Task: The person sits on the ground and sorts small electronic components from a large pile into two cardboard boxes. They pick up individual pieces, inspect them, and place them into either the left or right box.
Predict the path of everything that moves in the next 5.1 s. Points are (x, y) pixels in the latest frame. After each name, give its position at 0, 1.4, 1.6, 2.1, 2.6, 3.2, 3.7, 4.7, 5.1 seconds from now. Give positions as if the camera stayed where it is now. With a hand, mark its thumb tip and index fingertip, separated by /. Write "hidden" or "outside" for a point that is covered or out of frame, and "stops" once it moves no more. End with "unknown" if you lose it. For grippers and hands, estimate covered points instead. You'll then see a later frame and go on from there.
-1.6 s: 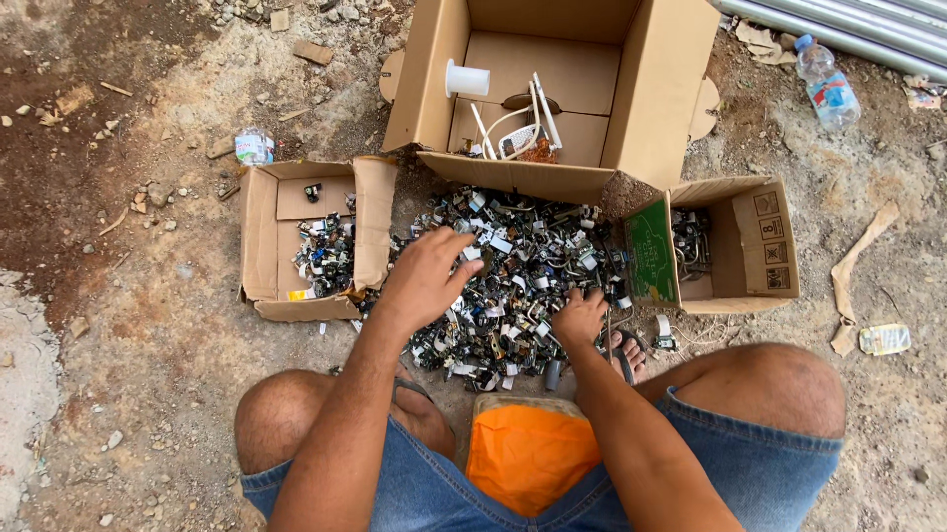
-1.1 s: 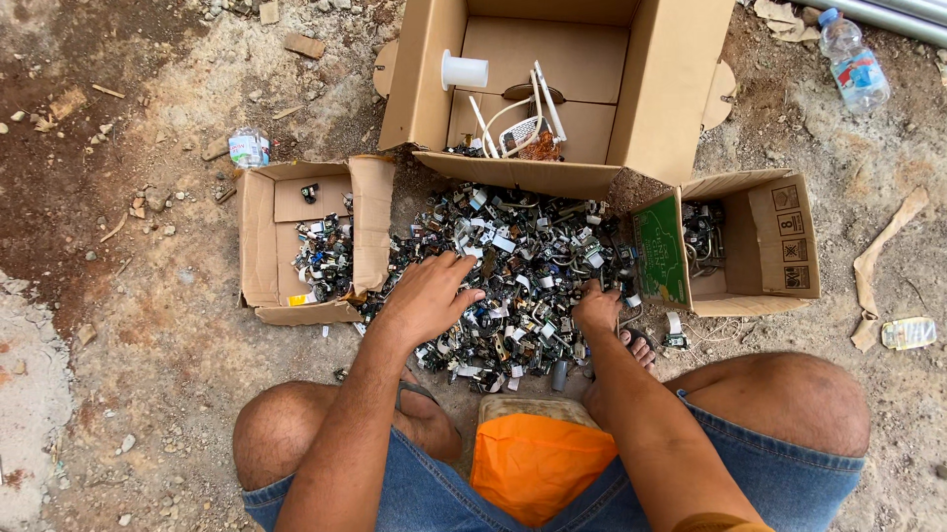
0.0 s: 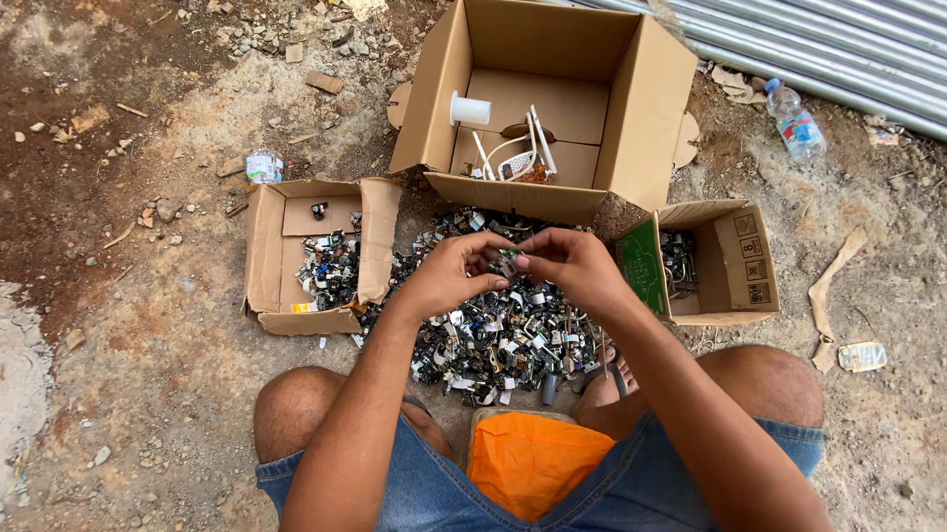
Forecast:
small green and black circuit module: (505, 262) (530, 267) (525, 266) (527, 249) (532, 254) (535, 257) stops
left hand: (511, 287)/(515, 246) (525, 281)/(523, 251) (523, 283)/(522, 254) (523, 273)/(521, 232) (528, 273)/(529, 241) (528, 273)/(527, 246) (529, 270)/(526, 242) (533, 261)/(540, 258) (528, 260)/(539, 256)
right hand: (517, 265)/(518, 252) (546, 272)/(541, 255) (549, 271)/(546, 257) (550, 264)/(555, 223) (551, 259)/(550, 236) (543, 270)/(543, 241) (534, 278)/(538, 240) (539, 258)/(544, 262) (536, 258)/(542, 263)

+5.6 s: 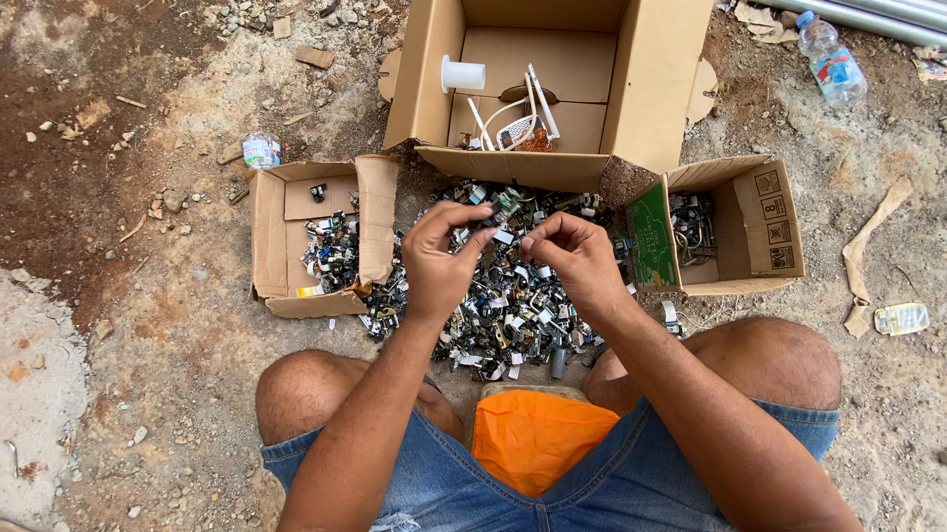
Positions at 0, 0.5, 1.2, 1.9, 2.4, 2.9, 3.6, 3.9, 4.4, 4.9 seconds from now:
small green and black circuit module: (502, 208) (515, 223) (425, 275) (351, 277) hidden hidden hidden hidden hidden hidden
left hand: (491, 226)/(490, 214) (516, 243)/(506, 217) (401, 286)/(408, 269) (177, 263)/(185, 284) (187, 253)/(189, 276) (190, 250)/(185, 275) (213, 214)/(204, 253) (213, 214)/(192, 262) (255, 217)/(247, 243) (411, 254)/(412, 250)
right hand: (518, 240)/(524, 242) (530, 227)/(529, 214) (437, 276)/(440, 262) (343, 264)/(352, 260) (377, 277)/(385, 258) (488, 311)/(488, 296) (541, 315)/(542, 298) (540, 308)/(555, 285) (541, 289)/(550, 286) (492, 217)/(500, 201)

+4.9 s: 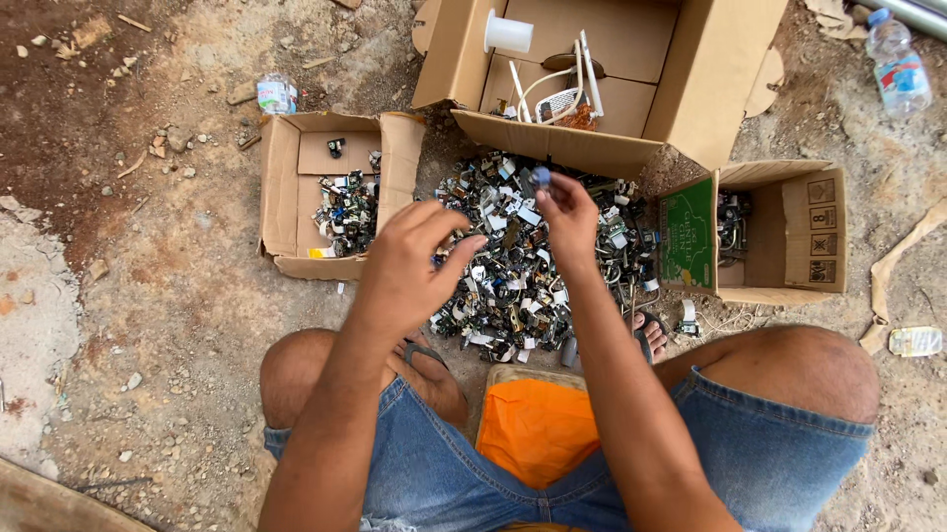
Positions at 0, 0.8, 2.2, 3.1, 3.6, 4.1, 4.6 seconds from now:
black component with round blue cap: (539, 179) (566, 250) (552, 224) (550, 213) (552, 223) (556, 225) (559, 228)
left hand: (474, 234)/(473, 229) (565, 280)/(565, 230) (560, 247)/(558, 204) (547, 238)/(548, 213) (549, 238)/(553, 223) (553, 251)/(551, 239) (561, 253)/(554, 246)
right hand: (538, 195)/(548, 179) (578, 263)/(570, 232) (571, 230)/(553, 227) (568, 231)/(581, 192) (560, 244)/(565, 214) (567, 241)/(573, 210) (560, 248)/(568, 213)

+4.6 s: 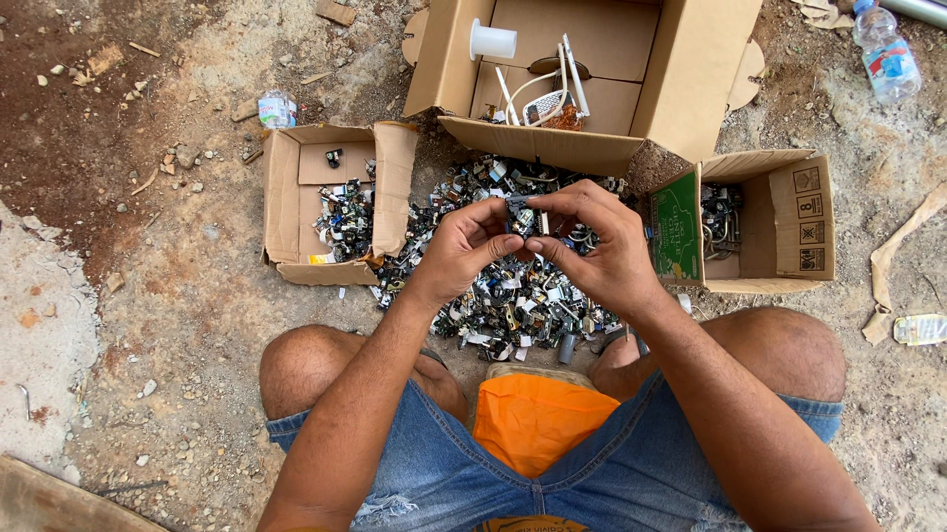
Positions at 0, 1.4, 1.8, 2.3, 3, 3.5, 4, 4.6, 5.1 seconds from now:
black component with round blue cap: (525, 217) (527, 218) (493, 236) (405, 271) (406, 257) hidden hidden hidden hidden
left hand: (529, 241)/(523, 235) (516, 244)/(530, 214) (445, 255)/(453, 208) (264, 331)/(258, 318) (275, 314)/(278, 300) (419, 358)/(420, 318) (547, 317)/(539, 304) (547, 335)/(538, 324) (537, 314)/(534, 296)
right hand: (526, 235)/(531, 202) (527, 247)/(546, 181) (499, 262)/(500, 205) (411, 289)/(405, 255) (409, 270)/(405, 239) (535, 312)/(530, 283) (551, 288)/(561, 269) (557, 287)/(554, 284) (553, 281)/(563, 275)

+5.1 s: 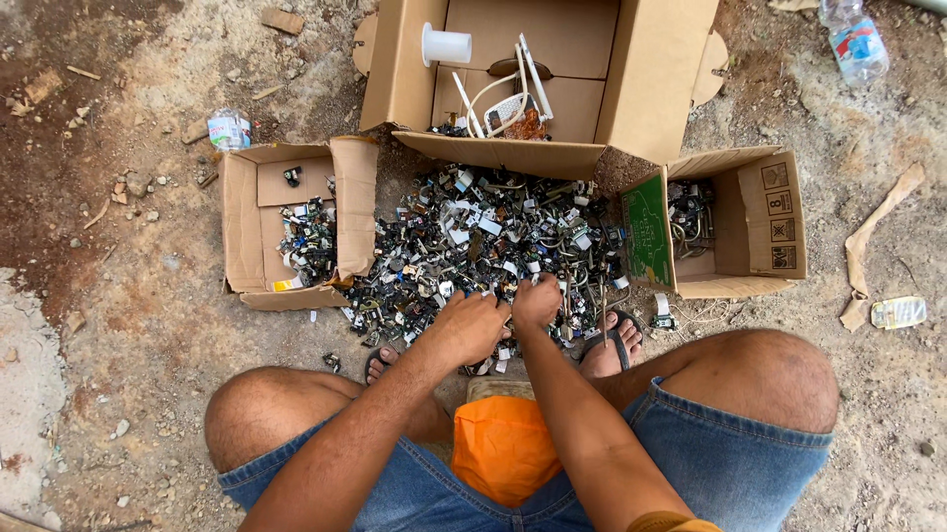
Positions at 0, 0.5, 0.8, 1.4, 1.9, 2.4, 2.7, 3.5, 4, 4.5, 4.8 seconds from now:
circuit module with white ribbon cable: hidden (486, 222) (512, 271) (510, 252) (505, 254) (504, 253) (503, 254) (499, 249) (492, 244) (486, 238) (494, 234)
left hand: (507, 333)/(503, 314) (463, 236)/(457, 198) (507, 283)/(509, 254) (513, 276)/(511, 233) (509, 278)/(509, 236) (506, 276)/(506, 238) (503, 276)/(502, 238) (494, 268)/(498, 230) (491, 259)/(488, 228) (464, 241)/(466, 208) (468, 256)/(474, 220)
right hand: (528, 288)/(538, 281) (499, 208)/(493, 187) (523, 262)/(523, 238) (527, 248)/(529, 218) (524, 242)/(527, 225) (527, 236)/(525, 224) (526, 237)/(524, 225) (521, 236)/(522, 223) (512, 242)/(516, 222) (504, 254)/(506, 226) (509, 247)/(515, 222)

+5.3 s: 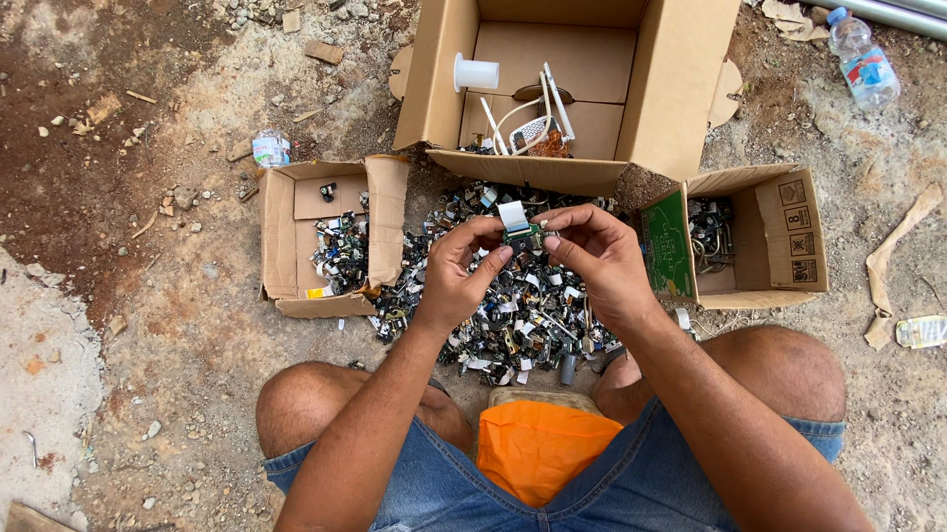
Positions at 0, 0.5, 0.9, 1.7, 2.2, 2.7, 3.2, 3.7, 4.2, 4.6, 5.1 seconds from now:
circuit module with white ribbon cable: (522, 228) (521, 230) (521, 234) (519, 234) (518, 232) (682, 196) (744, 203) hidden hidden hidden hidden
left hand: (510, 250)/(508, 229) (512, 250)/(507, 227) (513, 253)/(506, 230) (510, 249)/(505, 230) (504, 250)/(502, 229) (550, 285)/(546, 254) (574, 345)/(577, 318) (546, 347)/(549, 315) (531, 320)/(531, 279) (485, 425)/(490, 373) (445, 385)/(440, 344)
right hand: (545, 236)/(549, 227) (541, 242)/(546, 232) (539, 242)/(546, 233) (537, 243)/(543, 234) (537, 241)/(545, 228) (704, 206)/(725, 177) (757, 206)/(761, 194) (737, 234)/(734, 231) (711, 212)/(712, 205) (553, 244)/(556, 233) (514, 328)/(508, 322)

